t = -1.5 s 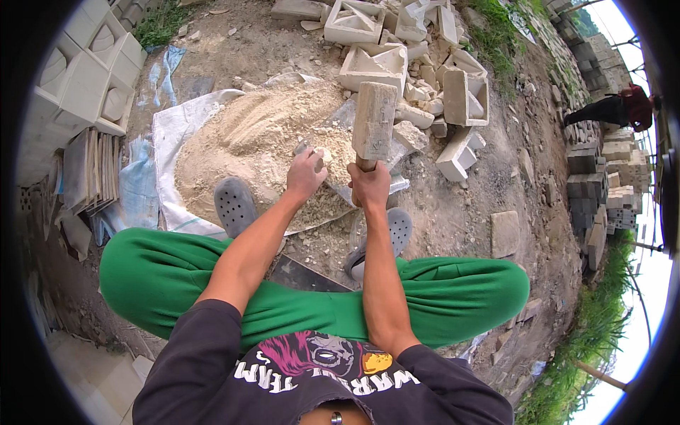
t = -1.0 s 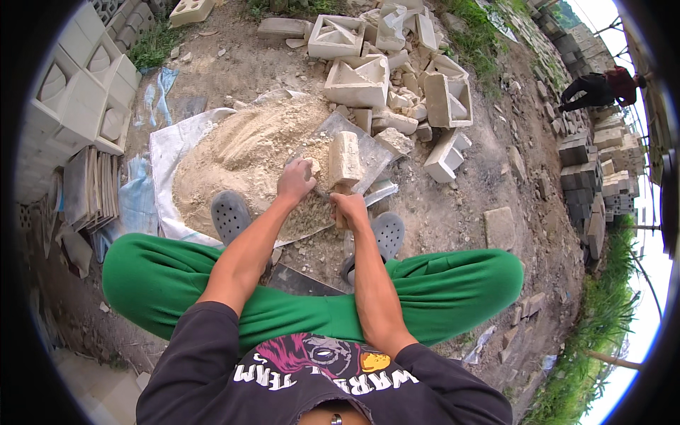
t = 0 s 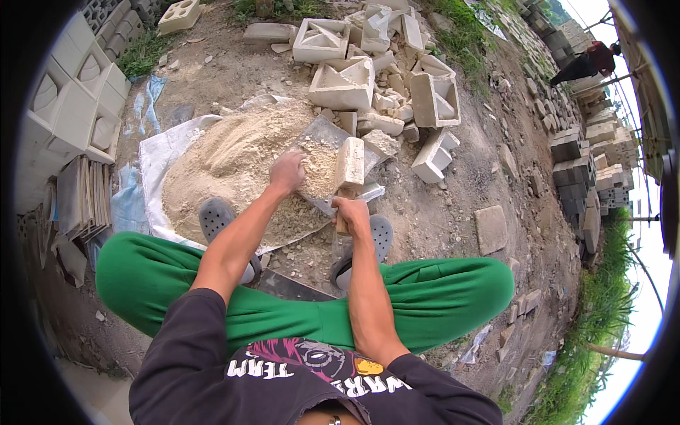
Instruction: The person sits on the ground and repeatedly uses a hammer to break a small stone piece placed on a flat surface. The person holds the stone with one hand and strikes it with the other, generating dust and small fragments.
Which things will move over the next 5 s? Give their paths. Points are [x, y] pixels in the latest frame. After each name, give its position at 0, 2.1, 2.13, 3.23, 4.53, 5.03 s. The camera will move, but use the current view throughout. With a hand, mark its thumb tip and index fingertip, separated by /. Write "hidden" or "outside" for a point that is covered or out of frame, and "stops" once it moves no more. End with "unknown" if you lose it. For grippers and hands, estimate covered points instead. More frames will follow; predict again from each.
wooden mallet: [348, 170] [348, 163] [349, 164] [343, 155] [368, 161] [337, 148]
gray square tile: [329, 161] [329, 161] [329, 161] [320, 162] [311, 140] [292, 129]
left hand: [300, 164]/[304, 156] [288, 182]/[290, 173] [289, 182]/[291, 173] [314, 210]/[314, 211] [292, 153]/[302, 157] [274, 147]/[285, 148]
right hand: [335, 202]/[339, 207] [326, 191]/[328, 198] [326, 192]/[329, 199] [325, 192]/[332, 196] [345, 187]/[347, 190] [325, 184]/[327, 186]

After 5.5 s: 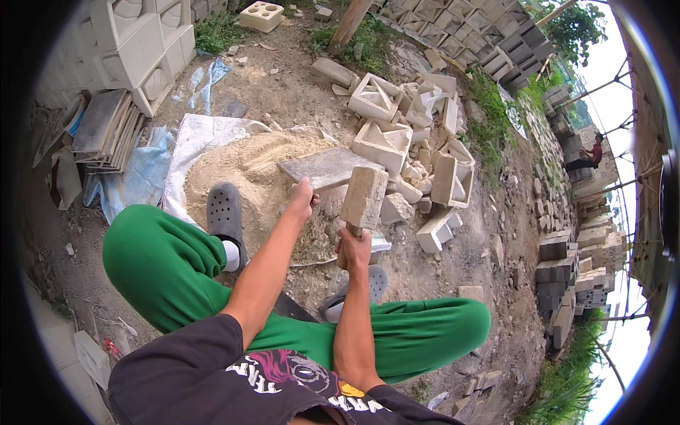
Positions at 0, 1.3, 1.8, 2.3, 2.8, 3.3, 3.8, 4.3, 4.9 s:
wooden mallet: [362, 200] [359, 223] [357, 221] [367, 212] [348, 221] [374, 208] [393, 191] [371, 206] [355, 208]
gray square tile: [327, 169] [342, 202] stops
small cream stone piece: hidden [295, 208] [330, 203] [330, 208] [329, 209] stops
left hand: [306, 176]/[313, 183] [291, 220]/[286, 199] [327, 215]/[325, 192] [321, 216]/[321, 199] [321, 216]/[320, 204] [321, 217]/[319, 206] [319, 221]/[314, 211] stops
right hand: [341, 228]/[343, 231] [333, 240]/[334, 248] [332, 237]/[333, 240] [343, 233]/[345, 240] [329, 243]/[331, 247] [340, 229]/[340, 233] [356, 219]/[358, 222] [346, 235]/[347, 238] [336, 239]/[339, 242]

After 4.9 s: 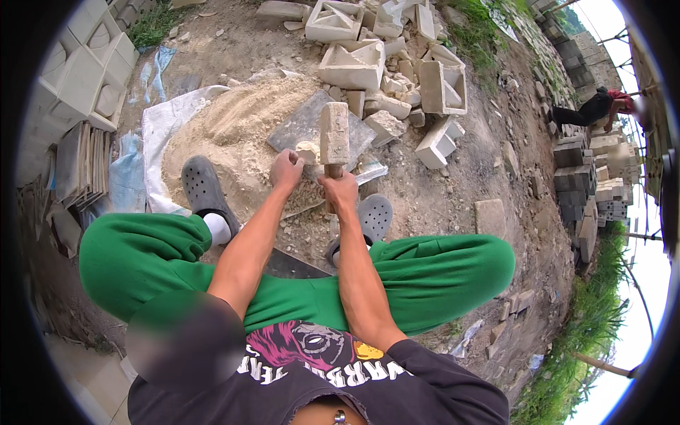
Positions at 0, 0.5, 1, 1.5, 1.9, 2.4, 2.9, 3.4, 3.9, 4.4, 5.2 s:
wooden mallet: [335, 137] [330, 152] [357, 132] [339, 114] [320, 151] [338, 145] [353, 117] [357, 123] [316, 152] [324, 151] [322, 142]
small cream stone piece: [307, 152] [305, 150] [312, 152] [302, 151] [299, 151] [305, 151] [300, 153] [295, 155] [289, 156] [300, 153] [299, 150]
left hand: [302, 160]/[295, 158] [303, 156]/[292, 147] [306, 155]/[305, 144] [299, 157]/[291, 144] [298, 155]/[289, 145] [303, 155]/[291, 146] [302, 158]/[290, 149] [300, 159]/[286, 152] [295, 157]/[279, 153] [299, 152]/[288, 155] [298, 151]/[288, 157]
right hand: [322, 176]/[327, 179] [315, 182]/[321, 183] [327, 168]/[332, 170] [318, 161]/[327, 155] [313, 185]/[319, 187] [318, 177]/[325, 177] [325, 158]/[333, 157] [330, 165]/[335, 168] [313, 190]/[320, 190] [315, 187]/[322, 185] [313, 180]/[319, 181]

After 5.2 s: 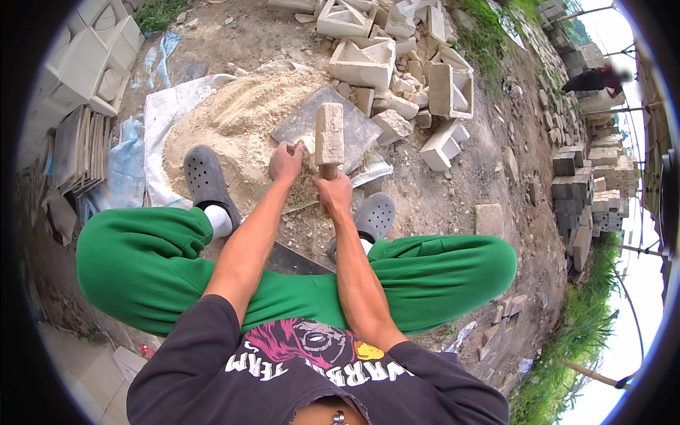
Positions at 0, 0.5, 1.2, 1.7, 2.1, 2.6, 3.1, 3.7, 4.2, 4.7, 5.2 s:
wooden mallet: [329, 138] [329, 152] [329, 147] [349, 129] [367, 109] [338, 137] [328, 145] [329, 138] [364, 115] [368, 110] [333, 135]
left hand: [304, 146]/[293, 151] [305, 145]/[297, 147] [304, 145]/[296, 140] [303, 146]/[296, 139] [299, 147]/[293, 140] [298, 146]/[289, 139] [305, 147]/[297, 138] [301, 148]/[297, 137] [298, 147]/[293, 140] [293, 146]/[290, 138] [297, 145]/[291, 135]
right hand: [318, 176]/[324, 177] [315, 185]/[322, 187] [313, 180]/[319, 182] [324, 163]/[327, 170] [336, 154]/[341, 155] [323, 176]/[327, 179] [315, 179]/[319, 186] [318, 173]/[322, 176] [326, 155]/[330, 158] [330, 151]/[337, 157] [317, 175]/[322, 177]

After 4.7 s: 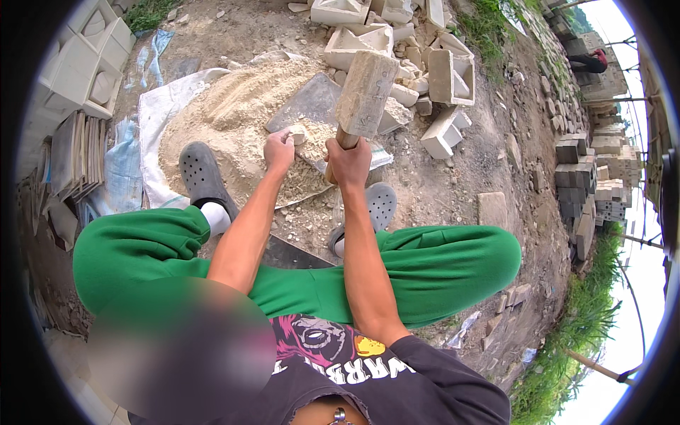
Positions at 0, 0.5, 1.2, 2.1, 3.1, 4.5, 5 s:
wooden mallet: [364, 98] [330, 125] [378, 95] [367, 87] [335, 131] [340, 117] [325, 126]
left hand: [290, 137]/[287, 129] [294, 136]/[288, 126] [291, 136]/[286, 124] [292, 134]/[295, 119] [299, 128]/[293, 117] stops
right hand: [327, 142]/[334, 147] [314, 166]/[321, 168] [342, 145]/[346, 146] [321, 129]/[328, 125] [314, 165]/[319, 170] [319, 152]/[326, 154] [314, 164]/[320, 164]

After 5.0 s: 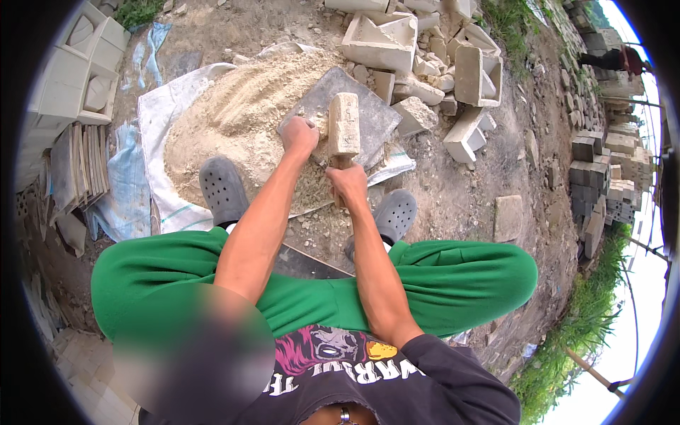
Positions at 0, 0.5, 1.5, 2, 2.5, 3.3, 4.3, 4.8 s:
wooden mallet: [343, 129] [346, 132] [378, 147] [363, 154] [350, 130] [350, 124] [335, 142] [372, 130]
left hand: [317, 130]/[314, 129] [321, 129]/[316, 131] [321, 126]/[322, 111] [309, 133]/[305, 125] [318, 152]/[317, 139] [311, 132]/[310, 119] [308, 133]/[308, 121] [298, 116]/[298, 102]
right hand: [331, 170]/[338, 169] [337, 167]/[345, 167] [359, 182]/[364, 183] [345, 186]/[352, 190] [335, 167]/[342, 174] [336, 164]/[344, 163] [330, 181]/[336, 180] [355, 166]/[360, 171]

